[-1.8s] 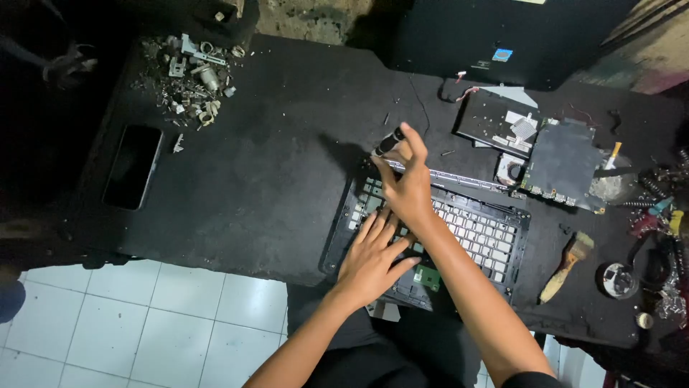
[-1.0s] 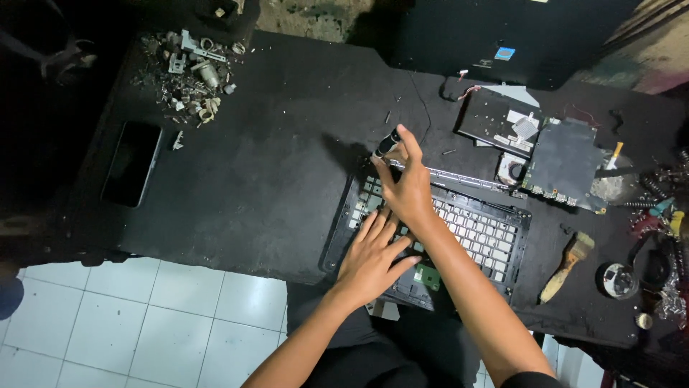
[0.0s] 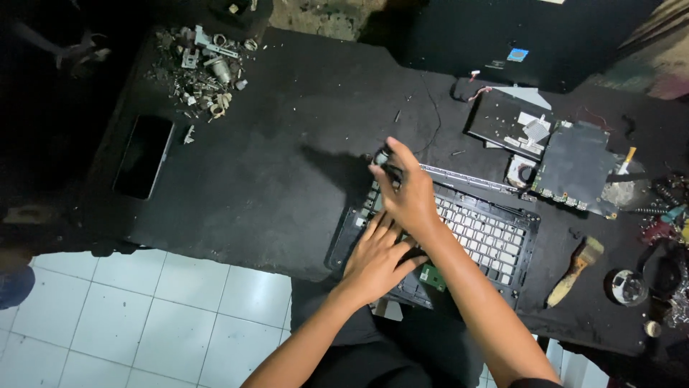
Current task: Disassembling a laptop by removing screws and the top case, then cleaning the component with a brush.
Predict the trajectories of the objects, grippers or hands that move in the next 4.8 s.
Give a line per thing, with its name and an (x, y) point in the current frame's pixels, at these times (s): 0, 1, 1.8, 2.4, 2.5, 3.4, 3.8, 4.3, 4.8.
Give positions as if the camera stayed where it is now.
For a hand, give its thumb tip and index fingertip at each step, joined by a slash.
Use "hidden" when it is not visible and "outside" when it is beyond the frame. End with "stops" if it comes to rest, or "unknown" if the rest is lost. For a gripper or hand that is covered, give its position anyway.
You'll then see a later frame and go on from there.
black and silver screwdriver: (382, 156) (368, 190) (336, 240) (465, 244) (470, 249) (417, 274) (410, 285) (449, 293) (433, 294)
left hand: (423, 258)/(418, 240) (420, 254)/(413, 237) (407, 259)/(429, 231) (413, 253)/(427, 225) (395, 245)/(403, 219) (376, 287)/(398, 253) (382, 286)/(396, 255) (388, 281)/(404, 249) (386, 283)/(404, 250)
right hand: (372, 171)/(391, 138) (360, 210)/(375, 171) (335, 247)/(349, 217) (439, 251)/(522, 238) (444, 259)/(504, 245) (405, 286)/(437, 263) (398, 294)/(428, 272) (431, 299)/(476, 291) (421, 302)/(456, 295)

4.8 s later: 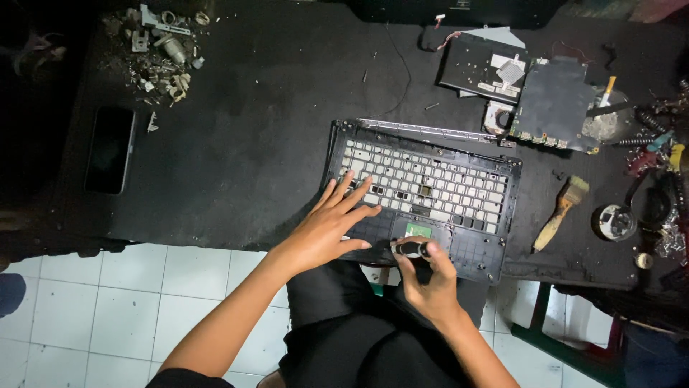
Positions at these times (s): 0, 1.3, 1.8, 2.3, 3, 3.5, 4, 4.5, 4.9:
black and silver screwdriver: (410, 249) (483, 224) (496, 231) (481, 232) (513, 264) (501, 265) (503, 278) (492, 274) (550, 260)
left hand: (367, 245)/(381, 210) (407, 218)/(407, 189) (409, 219)/(411, 195) stops
right hand: (402, 259)/(431, 245) (464, 222)/(528, 218) (475, 238)/(530, 233) (461, 235)/(511, 230) (485, 266)/(554, 267) (477, 265)/(537, 266) (476, 270)/(537, 280) (466, 271)/(523, 272) (514, 254)/(590, 266)

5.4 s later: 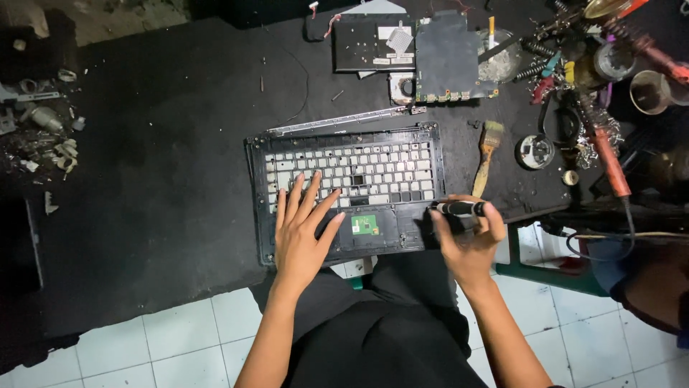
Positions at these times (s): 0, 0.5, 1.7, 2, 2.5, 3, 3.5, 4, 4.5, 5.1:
black and silver screwdriver: (456, 208) (451, 206) (458, 202) (448, 209) (457, 198) (448, 215) (440, 206) (459, 214) (494, 216) (480, 220)
left hand: (343, 215)/(340, 193) (345, 216)/(342, 191) (346, 215)/(343, 192) (346, 215)/(343, 191) (346, 215)/(343, 191) (346, 216)/(344, 192) (346, 216)/(344, 192) (348, 215)/(345, 191) (356, 220)/(347, 191) (356, 218)/(347, 189)
right hand: (433, 209)/(489, 197) (430, 214)/(473, 196) (441, 207)/(482, 192) (438, 217)/(462, 201) (443, 204)/(475, 188) (435, 223)/(465, 214) (423, 216)/(449, 200) (449, 220)/(489, 213) (466, 223)/(532, 209) (454, 227)/(506, 215)

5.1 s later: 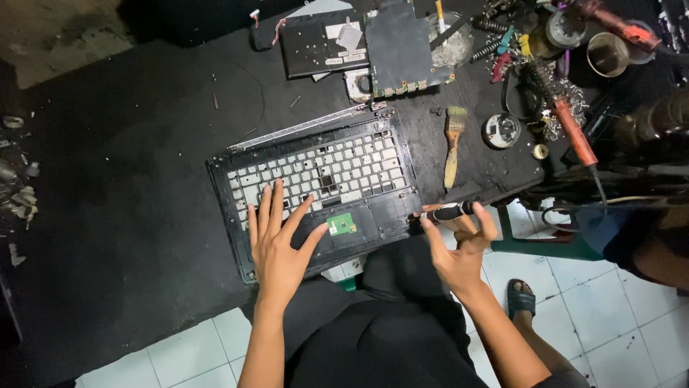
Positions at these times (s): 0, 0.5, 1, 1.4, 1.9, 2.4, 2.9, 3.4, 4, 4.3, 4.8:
black and silver screwdriver: (448, 211) (433, 215) (427, 219) (477, 208) (462, 213) (462, 211) (454, 181) (444, 181) stops
right hand: (425, 221)/(472, 203) (417, 227)/(452, 215) (411, 232)/(445, 216) (450, 220)/(509, 202) (441, 224)/(489, 204) (433, 221)/(487, 203) (432, 187)/(479, 172) (423, 187)/(461, 173) (424, 183)/(465, 166) stops

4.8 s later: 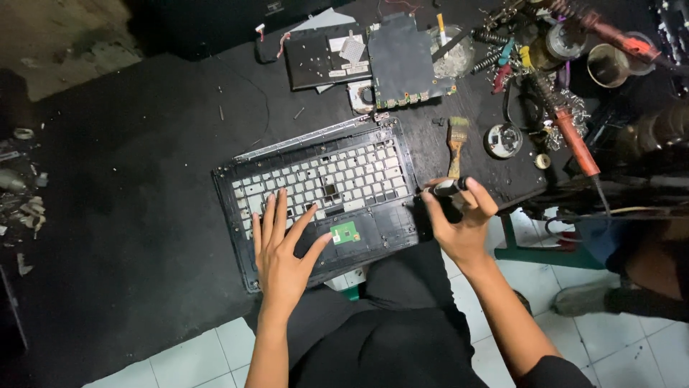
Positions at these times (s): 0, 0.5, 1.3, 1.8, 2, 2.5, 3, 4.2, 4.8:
black and silver screwdriver: (446, 188) (450, 175) (458, 187) (450, 187) (481, 190) (464, 218) (466, 213) (440, 219) (415, 226)
right hand: (425, 192)/(468, 176) (430, 188)/(474, 159) (442, 199)/(489, 179) (432, 198)/(475, 174) (450, 201)/(520, 172) (450, 231)/(494, 208) (444, 224)/(492, 194) (420, 227)/(463, 208) (400, 236)/(439, 220)

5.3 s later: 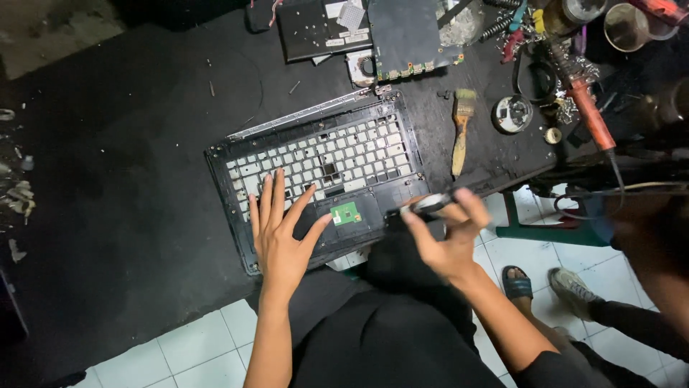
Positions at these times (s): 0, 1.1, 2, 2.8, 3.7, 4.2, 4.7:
black and silver screwdriver: (430, 204) (411, 199) (382, 172) stops
left hand: (330, 216)/(315, 188) (361, 234)/(352, 219) stops
right hand: (399, 211)/(452, 187) (383, 204)/(390, 201) (361, 189)/(372, 194) (364, 192)/(374, 195) (364, 193)/(374, 197) (363, 193)/(368, 191) (361, 189)/(369, 192)

